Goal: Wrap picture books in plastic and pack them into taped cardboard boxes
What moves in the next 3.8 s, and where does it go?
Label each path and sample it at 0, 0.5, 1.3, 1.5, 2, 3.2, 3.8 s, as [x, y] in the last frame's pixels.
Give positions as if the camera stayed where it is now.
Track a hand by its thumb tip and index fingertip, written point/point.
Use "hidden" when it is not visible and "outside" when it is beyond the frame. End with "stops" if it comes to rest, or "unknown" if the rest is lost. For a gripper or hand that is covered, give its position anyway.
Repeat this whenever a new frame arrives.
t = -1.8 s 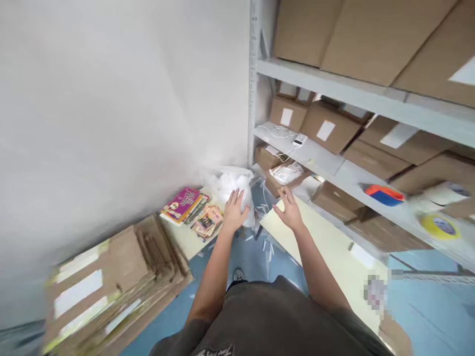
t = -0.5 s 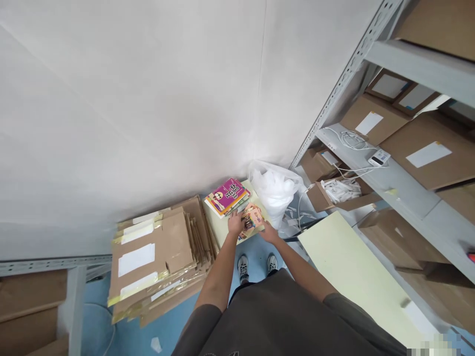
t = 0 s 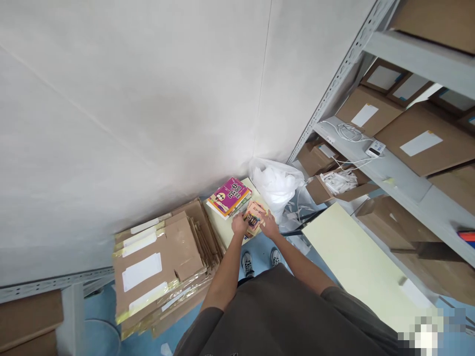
small pink picture book: [254, 218] [252, 212] [367, 220] [417, 244] [450, 259] [468, 244] [402, 237]
left hand: [248, 219]/[245, 216] [247, 212]/[243, 213] [352, 221]/[346, 212] [398, 242]/[390, 231] [438, 258]/[439, 249] [463, 242]/[454, 236] [396, 234]/[389, 228]
right hand: [260, 225]/[260, 212] [260, 219]/[261, 206] [376, 230]/[372, 217] [427, 258]/[419, 248] [466, 271]/[457, 262] outside [412, 250]/[410, 247]

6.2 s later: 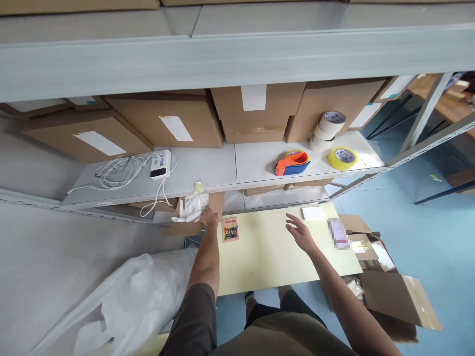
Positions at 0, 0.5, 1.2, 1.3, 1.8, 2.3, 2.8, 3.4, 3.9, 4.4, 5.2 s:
orange and blue tape dispenser: [292, 163] [292, 163] [288, 165] [287, 165] [308, 197] [312, 237] [323, 247] [331, 251] stops
white plastic wrapping sheet: hidden hidden hidden hidden hidden hidden hidden hidden hidden [98, 349] outside
left hand: [217, 213]/[209, 209] [223, 208]/[213, 199] [276, 211]/[269, 193] [276, 209]/[269, 191] [271, 217]/[268, 199] [280, 244]/[278, 228] [283, 255]/[279, 238] [175, 326]/[160, 311] outside outside outside
right hand: [287, 225]/[285, 215] [284, 221]/[283, 208] [295, 172]/[290, 157] [293, 171]/[289, 160] [309, 209]/[307, 202] [315, 245]/[313, 243] [325, 251]/[323, 247] [218, 280]/[210, 263] [127, 330]/[121, 314] [121, 334]/[124, 332] outside

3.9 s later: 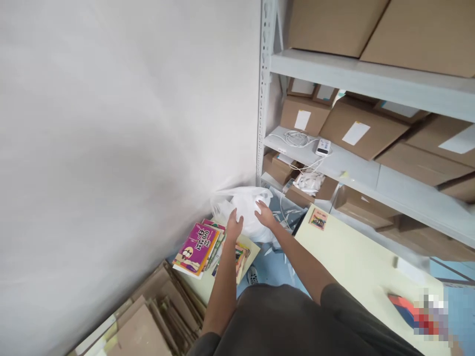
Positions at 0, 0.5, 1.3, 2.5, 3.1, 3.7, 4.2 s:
white plastic wrapping sheet: hidden [230, 209] [236, 203] [236, 195] [242, 200] [248, 210] [266, 213]
left hand: [242, 215]/[238, 207] [233, 221]/[233, 213] [221, 196]/[222, 194] [194, 190]/[195, 189] [193, 190]/[194, 188] [201, 194]/[204, 194] [227, 190]/[220, 183]
right hand: [256, 212]/[254, 202] [237, 213]/[236, 214] [250, 203]/[247, 201] [269, 186]/[266, 188] [277, 194]/[283, 197] [287, 204]/[292, 204] [307, 203]/[310, 205]

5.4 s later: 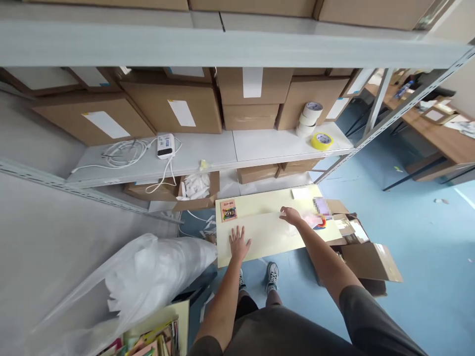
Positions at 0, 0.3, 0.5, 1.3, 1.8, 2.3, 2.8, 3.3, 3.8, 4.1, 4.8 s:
small pink picture book: [229, 210] [229, 210] [229, 210] [229, 210] [223, 212] [240, 231] [241, 234] [223, 231] [237, 232] [235, 233] [239, 228]
white plastic wrapping sheet: [269, 229] [269, 226] [270, 223] [277, 226] [277, 226] [277, 226] [277, 226] [256, 231] [266, 233] [265, 234] [262, 229]
left hand: [249, 239]/[244, 227] [249, 240]/[246, 228] [248, 240]/[245, 228] [232, 225]/[227, 217] [214, 221]/[217, 219] [234, 242]/[235, 239] [234, 239]/[234, 241] [220, 239]/[220, 239] [246, 250]/[247, 243] [232, 245]/[234, 236] [247, 235]/[243, 230]
right hand: [281, 216]/[281, 212] [289, 218]/[290, 205] [288, 237]/[287, 224] [247, 225]/[246, 215] [230, 224]/[228, 215] [245, 235]/[245, 232] [246, 250]/[244, 235] [224, 242]/[223, 238] [247, 234]/[247, 229] [237, 239]/[237, 236] [252, 226]/[250, 227]

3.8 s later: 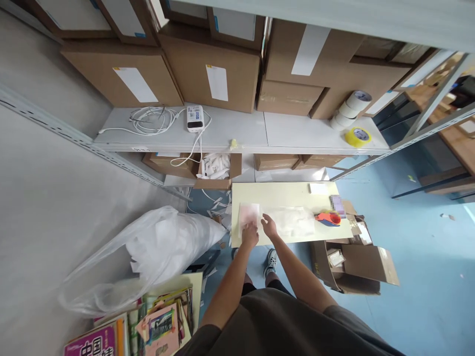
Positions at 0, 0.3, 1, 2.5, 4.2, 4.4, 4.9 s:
small pink picture book: [249, 217] [248, 217] [253, 213] [257, 215] [246, 200] stops
white plastic wrapping sheet: [278, 222] [278, 222] [276, 217] [266, 215] [246, 200] stops
left hand: [257, 234]/[258, 229] [245, 228]/[247, 220] [261, 220]/[257, 215] [252, 218]/[252, 217] [235, 216]/[231, 207] [227, 244]/[218, 234] outside
right hand: [260, 220]/[260, 215] [251, 223]/[250, 220] [268, 213]/[264, 213] [266, 213]/[262, 214] [256, 204]/[252, 197] [244, 222]/[237, 210] outside

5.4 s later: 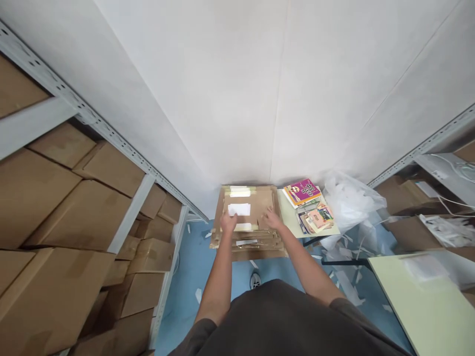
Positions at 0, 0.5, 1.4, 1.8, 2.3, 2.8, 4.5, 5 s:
small cardboard box with white label: [247, 210] [239, 209] [357, 206] outside [467, 309] [455, 310] outside outside
left hand: [239, 213]/[233, 208] [218, 215]/[214, 214] [324, 199]/[317, 192] [443, 237]/[436, 226] [435, 273]/[433, 266] [435, 288]/[434, 281] outside outside

